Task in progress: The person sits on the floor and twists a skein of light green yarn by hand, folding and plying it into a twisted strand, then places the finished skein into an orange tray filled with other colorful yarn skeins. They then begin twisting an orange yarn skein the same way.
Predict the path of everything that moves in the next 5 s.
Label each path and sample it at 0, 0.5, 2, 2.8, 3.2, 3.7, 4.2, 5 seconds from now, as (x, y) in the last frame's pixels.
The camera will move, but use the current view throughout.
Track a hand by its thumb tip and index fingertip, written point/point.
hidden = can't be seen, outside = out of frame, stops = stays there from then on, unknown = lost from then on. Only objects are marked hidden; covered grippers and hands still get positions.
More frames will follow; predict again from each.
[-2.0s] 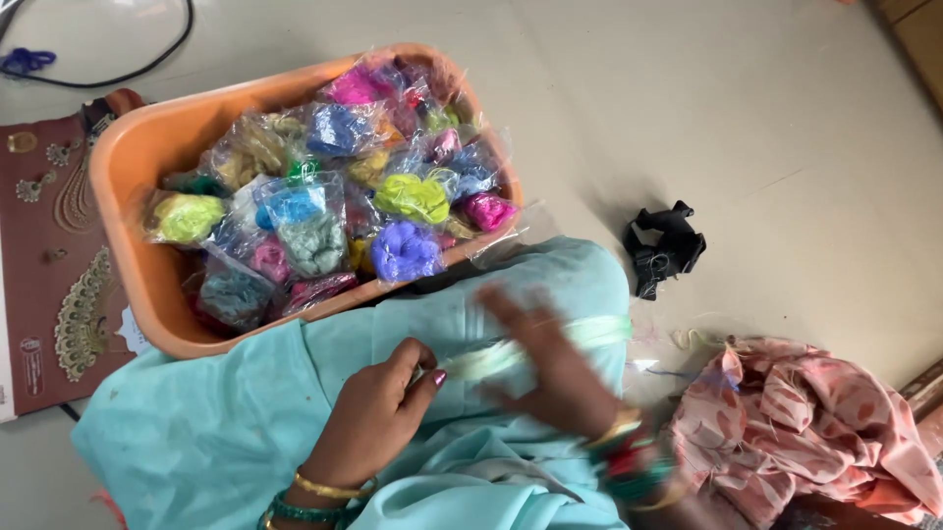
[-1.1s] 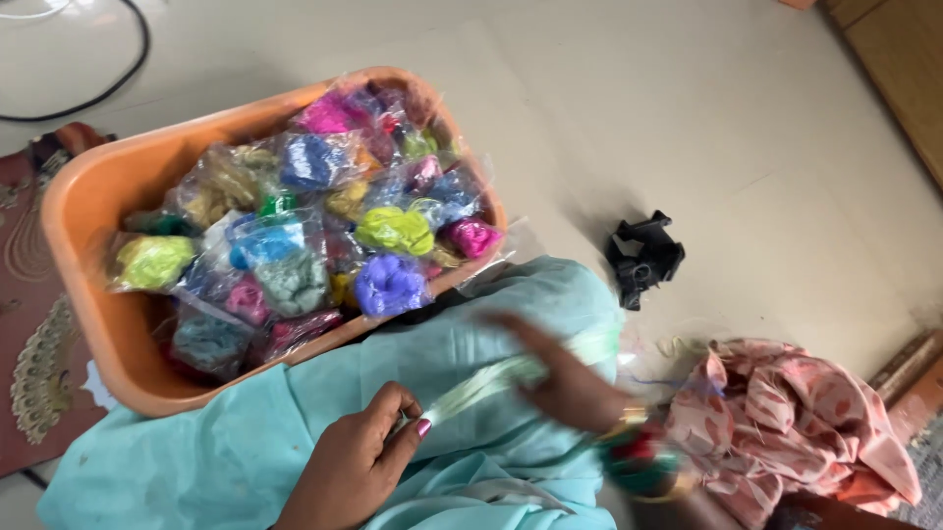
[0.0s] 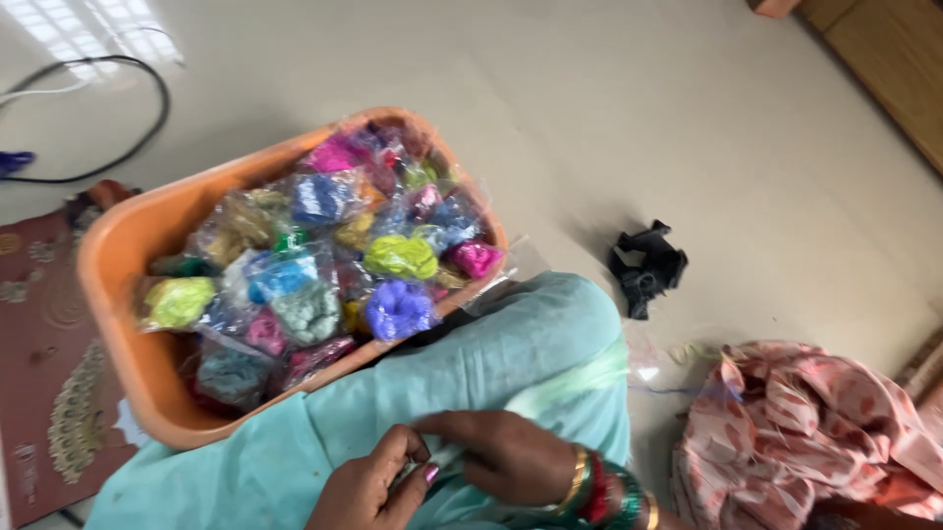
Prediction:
light green yarn skein: (533, 400) (512, 402) (491, 427) (552, 398) (509, 420) (525, 416) (536, 434) (541, 406)
left hand: (426, 470)/(417, 449) (396, 461)/(379, 457) (395, 476)/(381, 470) (408, 483)/(396, 472) (376, 467)/(364, 456) (418, 487)/(409, 470) (424, 472)/(409, 461) (407, 456)/(394, 443)
right hand: (475, 473)/(422, 421) (650, 363)/(640, 316) (587, 405)/(550, 390) (495, 459)/(439, 434) (638, 402)/(615, 375) (450, 510)/(401, 438) (630, 383)/(609, 365) (684, 370)/(653, 352)

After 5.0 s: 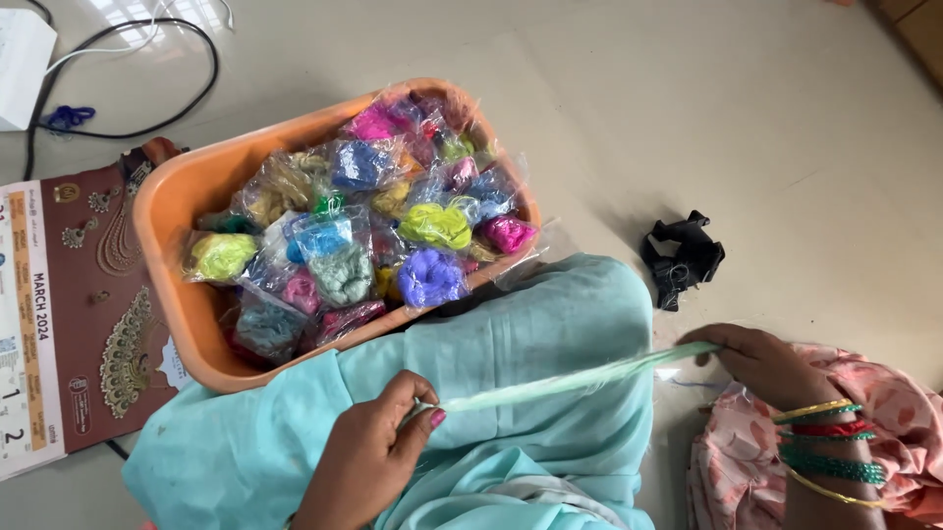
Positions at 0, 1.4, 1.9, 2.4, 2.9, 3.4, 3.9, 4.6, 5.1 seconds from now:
light green yarn skein: (567, 383) (587, 370) (561, 380) (590, 369) (569, 380) (497, 383) (538, 363) (548, 383) (539, 387)
left hand: (436, 416)/(424, 403) (481, 419)/(467, 406) (442, 418)/(427, 407) (466, 420)/(454, 407) (457, 423)/(448, 408) (453, 409)/(442, 390) (426, 400)/(413, 391) (449, 411)/(438, 400) (487, 410)/(476, 395)
right hand: (715, 361)/(684, 341) (507, 423)/(455, 371) (684, 343)/(664, 314) (498, 410)/(474, 373) (699, 347)/(687, 339) (535, 384)/(498, 360) (726, 344)/(711, 302) (658, 357)/(630, 344) (537, 400)/(516, 329)

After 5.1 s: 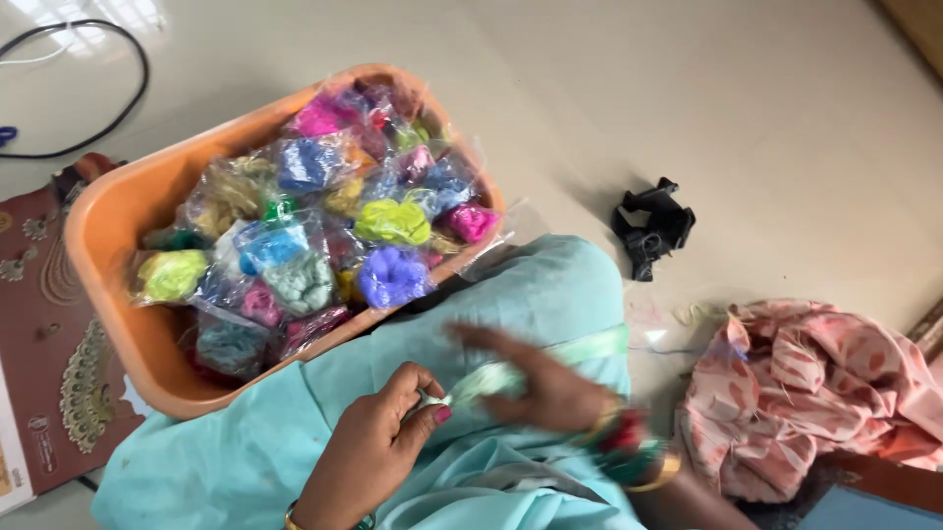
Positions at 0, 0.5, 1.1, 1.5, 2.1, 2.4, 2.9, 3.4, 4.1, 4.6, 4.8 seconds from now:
light green yarn skein: (497, 381) (522, 361) (471, 375) (494, 359) (489, 348) (482, 367) (445, 362) (479, 371) (363, 406) (301, 474) outside
left hand: (443, 411)/(432, 395) (390, 407)/(377, 391) (387, 402)/(369, 377) (392, 405)/(373, 382) (368, 395)/(347, 378) (362, 412)/(347, 386) (350, 385)/(358, 372) (332, 403)/(339, 391) (209, 494)/(212, 469) outside/(446, 394) (476, 490)/(478, 454)
right hand: (496, 394)/(469, 323) (682, 325)/(646, 301) (515, 384)/(486, 369) (662, 293)/(650, 264) (629, 321)/(601, 299) (645, 334)/(640, 292) (492, 363)/(477, 355) (628, 322)/(628, 279) (512, 349)/(501, 353) (504, 493)/(490, 475) (526, 460)/(508, 447)

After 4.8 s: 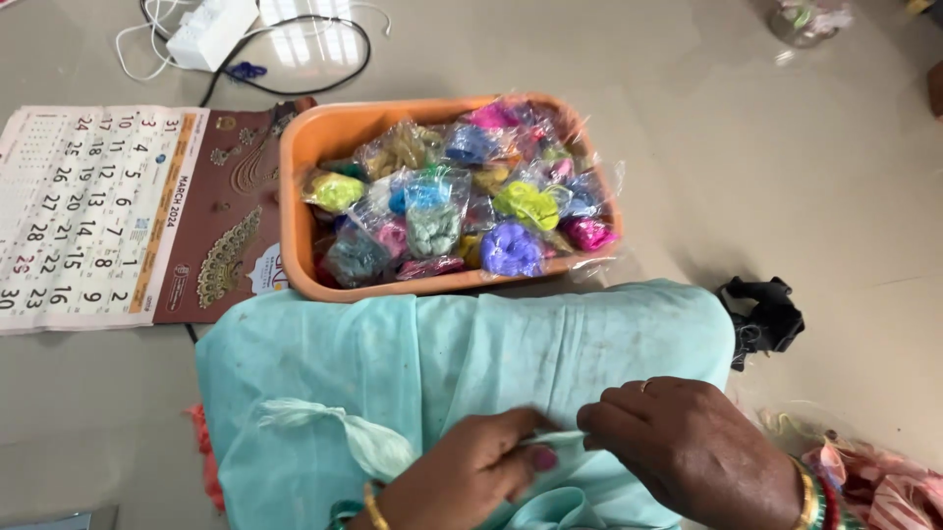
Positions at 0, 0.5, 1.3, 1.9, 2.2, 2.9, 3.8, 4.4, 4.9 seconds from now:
light green yarn skein: (383, 448) (490, 404) (471, 360) (480, 364) (484, 362) (477, 371) (481, 366) (490, 408) (481, 406)
left hand: (548, 464)/(554, 439) (477, 367)/(498, 379) (474, 374)/(487, 373) (478, 378)/(489, 386) (478, 378)/(476, 376) (477, 402)/(457, 359) (476, 397)/(482, 386) (476, 401)/(488, 407) (466, 398)/(477, 396)
right hand: (603, 450)/(591, 431) (524, 460)/(514, 447) (510, 383)/(499, 361) (501, 396)/(495, 386) (505, 393)/(500, 392) (501, 419)/(484, 387) (499, 404)/(488, 379) (505, 402)/(509, 389) (501, 417)/(493, 391)

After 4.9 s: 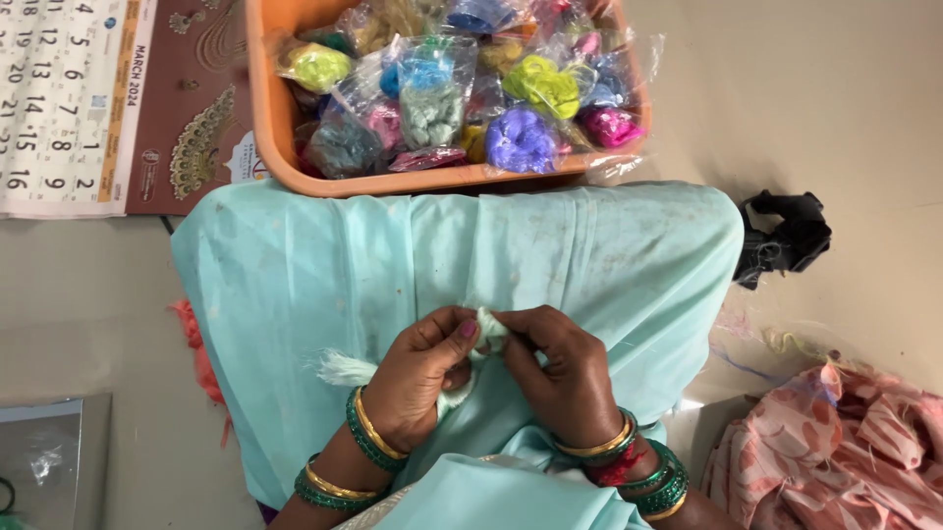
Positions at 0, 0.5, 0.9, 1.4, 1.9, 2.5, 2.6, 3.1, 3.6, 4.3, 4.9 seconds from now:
light green yarn skein: (486, 336) (518, 323) (540, 304) (532, 317) (475, 289) (490, 264) (489, 292) (492, 319) (473, 317) (466, 321) (473, 334)
left hand: (470, 326)/(481, 324) (483, 332)/(490, 328) (510, 331)/(517, 301) (429, 316)/(444, 305) (415, 311)/(411, 297) (443, 283)/(458, 311) (425, 254)/(459, 266) (490, 342)/(508, 334) (485, 339)/(494, 359) (479, 349)/(472, 375) (478, 349)/(474, 344)
right hand: (508, 348)/(500, 320) (617, 307)/(610, 286) (616, 330)/(597, 300) (629, 330)/(634, 314) (539, 311)/(523, 290) (601, 291)/(565, 268) (568, 343)/(526, 307) (505, 331)/(486, 303) (498, 361)/(466, 304) (491, 377)/(459, 315) (491, 366)/(471, 325)

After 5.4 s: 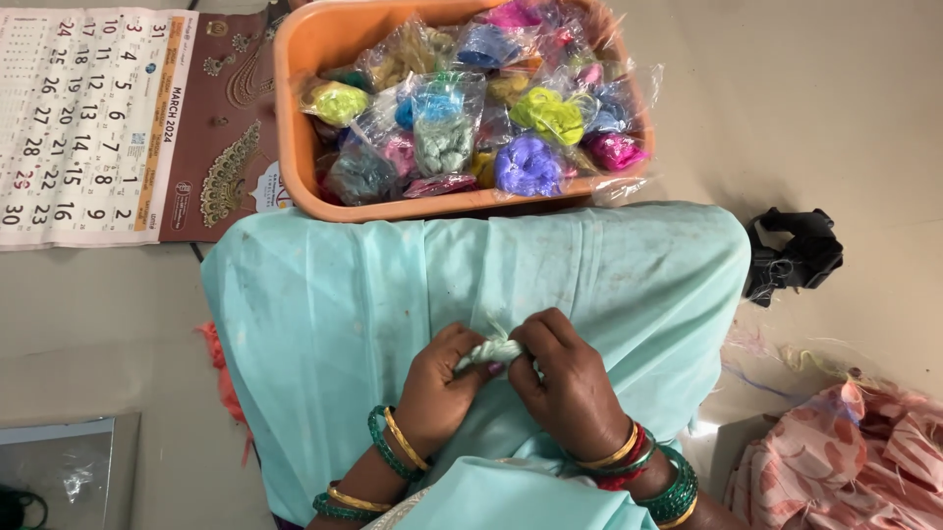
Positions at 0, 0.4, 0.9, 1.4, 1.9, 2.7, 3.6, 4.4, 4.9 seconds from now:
light green yarn skein: (494, 352) (493, 362) (500, 372) (518, 393) (509, 338) (523, 313) (501, 274) (504, 298) (508, 328)
left hand: (489, 365)/(491, 349) (484, 361)/(494, 351) (494, 361)/(503, 373) (508, 378)/(521, 386) (501, 349)/(510, 339) (484, 341)/(488, 328) (459, 285)/(473, 281) (500, 300)/(513, 299) (532, 347)/(534, 312)
right hand: (522, 358)/(517, 339) (520, 363)/(518, 356) (521, 383)/(513, 374) (533, 373)/(524, 356) (523, 363)/(527, 341) (604, 276)/(583, 269) (623, 301)/(608, 279) (552, 338)/(536, 322) (525, 341)/(530, 322)

